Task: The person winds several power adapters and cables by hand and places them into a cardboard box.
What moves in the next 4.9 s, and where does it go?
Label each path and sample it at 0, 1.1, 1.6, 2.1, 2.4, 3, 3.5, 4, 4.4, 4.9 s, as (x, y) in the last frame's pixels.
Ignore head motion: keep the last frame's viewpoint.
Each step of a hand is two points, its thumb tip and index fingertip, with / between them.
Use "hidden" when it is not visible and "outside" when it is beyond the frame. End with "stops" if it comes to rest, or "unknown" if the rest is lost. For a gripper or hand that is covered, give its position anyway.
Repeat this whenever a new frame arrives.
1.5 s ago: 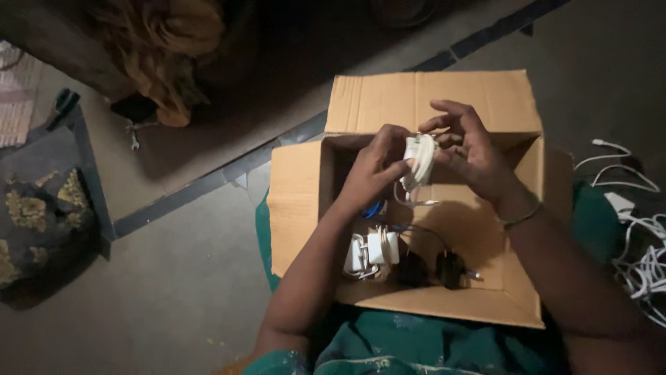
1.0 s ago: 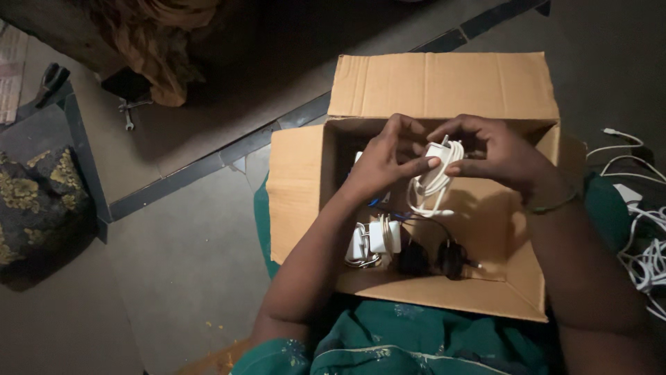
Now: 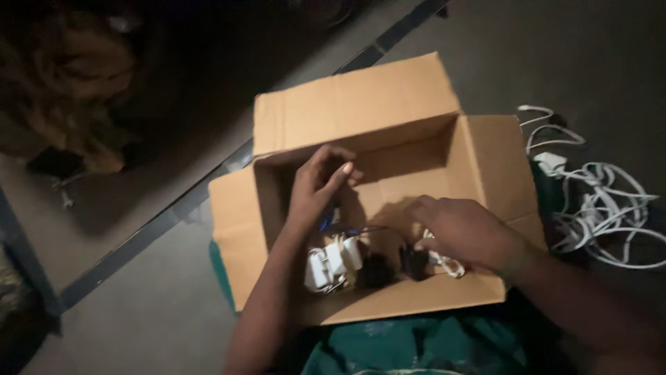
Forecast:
small white charger with coiled cable: (435, 251) (446, 243) stops
large white square charger with cable: (551, 162) (562, 159) (657, 117) (489, 135) (330, 151) (349, 162) (345, 162) (342, 160) (342, 160) (356, 154)
left hand: (351, 165)/(352, 157) (348, 162)/(340, 156) (346, 163)/(338, 159) (346, 165)/(343, 147) (340, 175)/(333, 132) (366, 178)/(348, 146) (331, 156)/(340, 140) (323, 153)/(336, 144) (322, 157)/(330, 128) (360, 165)/(337, 127)
right hand: (425, 239)/(418, 214) (567, 160)/(592, 143) (636, 127)/(655, 110) unknown

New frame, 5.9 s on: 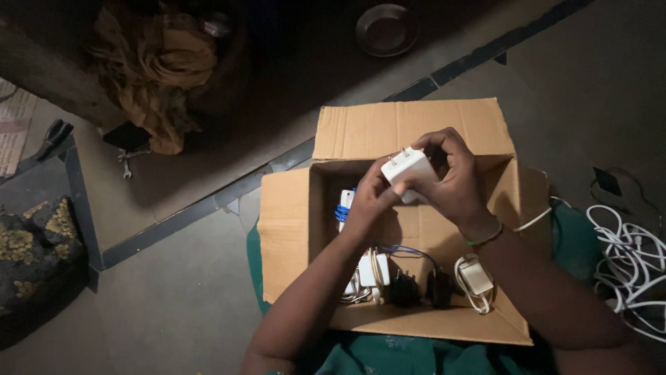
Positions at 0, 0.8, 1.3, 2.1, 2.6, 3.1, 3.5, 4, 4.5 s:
large white square charger with cable: (410, 173) (409, 173) (408, 166) (397, 167) (412, 178) (408, 175) (419, 184) (400, 168) (386, 162)
left hand: (398, 183)/(404, 157) (400, 182)/(400, 152) (397, 177)/(389, 149) (404, 190)/(389, 150) (420, 202)/(404, 154) (412, 203)/(402, 153) (425, 208)/(412, 155) (406, 186)/(390, 142) (376, 162)/(369, 148)
right hand: (404, 176)/(417, 149) (423, 160)/(412, 141) (406, 177)/(420, 150) (408, 182)/(416, 155) (424, 190)/(422, 157) (419, 172)/(410, 151) (418, 162)/(403, 156) (412, 175)/(396, 144) (401, 185)/(401, 161)

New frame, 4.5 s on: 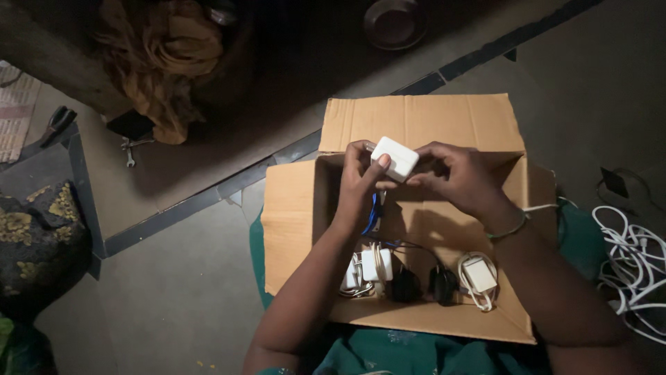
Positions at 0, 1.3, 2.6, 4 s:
large white square charger with cable: (394, 159) (316, 139) (370, 145) (432, 218)
left hand: (385, 158)/(377, 144) (306, 151)/(321, 136) (370, 152)/(366, 136) (432, 222)/(436, 203)
right hand: (409, 182)/(409, 159) (535, 145)/(536, 154) (622, 106)/(627, 116) (461, 222)/(462, 193)

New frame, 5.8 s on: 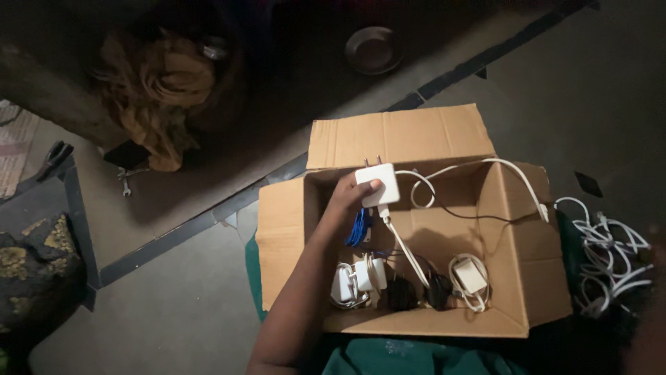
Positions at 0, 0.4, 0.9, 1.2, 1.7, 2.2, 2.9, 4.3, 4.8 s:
large white square charger with cable: (378, 184) (382, 185) (387, 182) (361, 167) (328, 161) (343, 160) (345, 163) (364, 187) (351, 188)
left hand: (376, 182)/(383, 181) (378, 185)/(388, 178) (384, 183)/(393, 174) (357, 175)/(366, 159) (326, 171)/(340, 156) (351, 174)/(360, 156) (343, 171)/(347, 156) (353, 183)/(375, 176) (333, 184)/(357, 176)
right hand: (629, 171)/(637, 166) (456, 230)/(458, 214) (597, 217)/(610, 201) (415, 207)/(409, 182) (505, 147)/(492, 129) unknown

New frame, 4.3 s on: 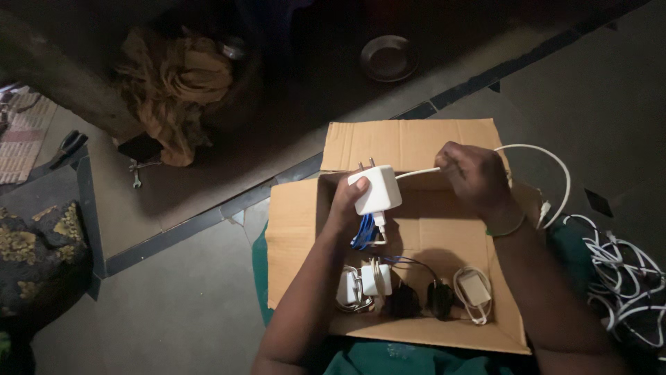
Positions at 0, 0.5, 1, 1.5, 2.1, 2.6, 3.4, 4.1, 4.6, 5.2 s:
large white square charger with cable: (376, 190) (362, 190) (359, 189) (384, 204) (366, 191) (337, 175) (370, 180) (393, 184) (419, 209) (403, 183)
left hand: (365, 184)/(386, 179) (346, 184)/(369, 178) (340, 184)/(366, 176) (386, 195)/(389, 160) (353, 187)/(368, 180) (318, 170)/(339, 155) (349, 177)/(373, 163) (391, 198)/(388, 164) (409, 225)/(416, 185) (391, 196)/(392, 160)
right hand: (437, 153)/(440, 164) (484, 130)/(491, 150) (570, 123)/(560, 145) (433, 163)/(447, 166) (460, 138)/(475, 151) (606, 153)/(595, 157) (408, 247)/(414, 229) (432, 213)/(435, 210) (441, 178)/(446, 173) (420, 180)/(403, 183)

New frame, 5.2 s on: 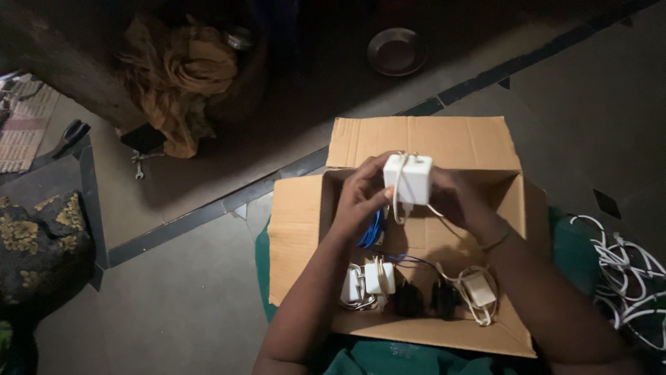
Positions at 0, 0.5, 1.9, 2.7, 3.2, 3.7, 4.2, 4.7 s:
large white square charger with cable: (408, 179) (370, 153) (419, 193) (345, 145) (400, 176) (420, 203) (421, 204) (403, 184)
left hand: (396, 192)/(398, 156) (361, 166)/(353, 138) (401, 206)/(409, 170) (336, 159)/(334, 134) (391, 185)/(387, 156) (409, 216)/(415, 178) (404, 223)/(415, 185) (392, 199)/(393, 160)
right hand: (425, 177)/(408, 180) (396, 239)/(406, 232) (429, 181)/(411, 177) (417, 221)/(417, 221) (429, 224)/(442, 218) (441, 196)/(459, 188) (427, 195)/(434, 180) (404, 203)/(399, 203)

